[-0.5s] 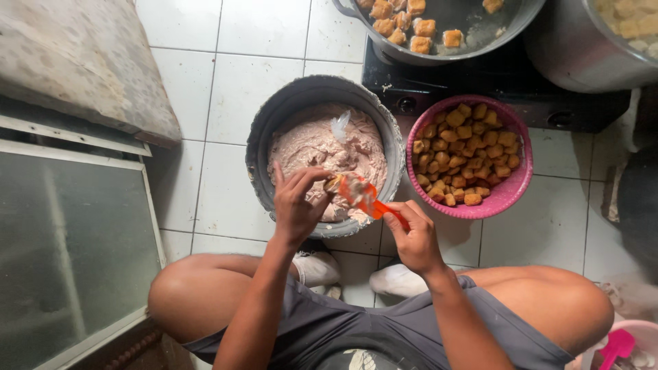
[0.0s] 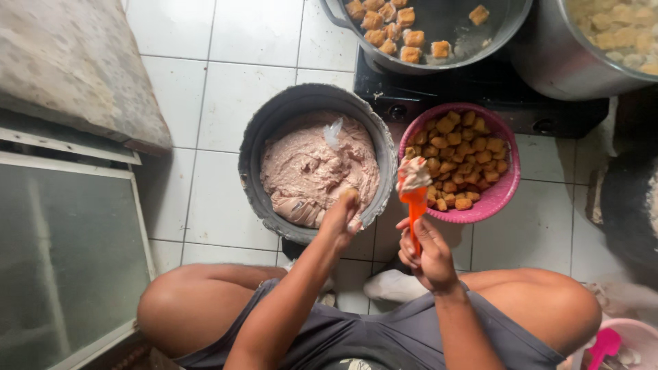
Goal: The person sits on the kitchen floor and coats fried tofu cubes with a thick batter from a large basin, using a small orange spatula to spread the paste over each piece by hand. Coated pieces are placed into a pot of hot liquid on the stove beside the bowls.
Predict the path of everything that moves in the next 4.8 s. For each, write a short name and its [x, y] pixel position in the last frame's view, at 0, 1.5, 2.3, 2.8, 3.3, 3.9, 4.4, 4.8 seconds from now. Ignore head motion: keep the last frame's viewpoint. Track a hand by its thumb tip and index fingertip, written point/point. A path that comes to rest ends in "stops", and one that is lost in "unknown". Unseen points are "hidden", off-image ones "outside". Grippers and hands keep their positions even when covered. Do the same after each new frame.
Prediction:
small orange spatula: [415, 200] [469, 168] [418, 182] [420, 180] [392, 206] [396, 206] [394, 208] [399, 205]
fried tofu cube: hidden [417, 174] [376, 208] [379, 213] [361, 192] [360, 195] [365, 199] [336, 187]
left hand: [353, 189]/[357, 189] [370, 206]/[375, 191] [370, 211]/[371, 193] [365, 211]/[372, 210] [350, 193]/[360, 191] [349, 197]/[361, 190] [366, 211]/[362, 189] [341, 196]/[336, 181]
right hand: [421, 222]/[402, 227] [424, 182]/[442, 192] [376, 217]/[387, 205] [388, 211]/[390, 207] [396, 216]/[376, 227] [402, 221]/[407, 189] [405, 219]/[408, 192] [410, 221]/[408, 194]

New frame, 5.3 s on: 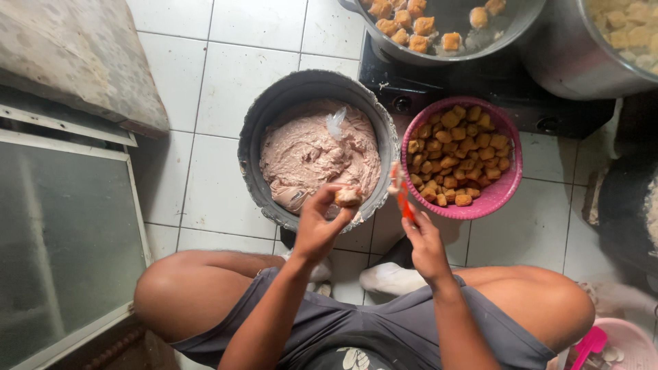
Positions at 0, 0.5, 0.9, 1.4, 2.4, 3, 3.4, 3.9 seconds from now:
small orange spatula: [402, 197] [453, 186] [497, 174] [460, 128] [318, 180] [334, 179] [333, 181] [370, 188]
fried tofu cube: hidden hidden hidden hidden [314, 218] [324, 217] [322, 212] [357, 219]
left hand: [349, 214]/[348, 195] [380, 87]/[379, 71] [366, 187]/[373, 179] [340, 219]/[348, 213] [307, 217]/[312, 209] [320, 222]/[321, 215] [320, 213]/[317, 214] [355, 219]/[358, 220]
right hand: [404, 218]/[401, 199] [444, 208]/[433, 192] [459, 173]/[455, 169] [433, 144]/[443, 135] [321, 182]/[314, 184] [336, 185]/[333, 187] [336, 200]/[333, 199] [368, 215]/[370, 211]

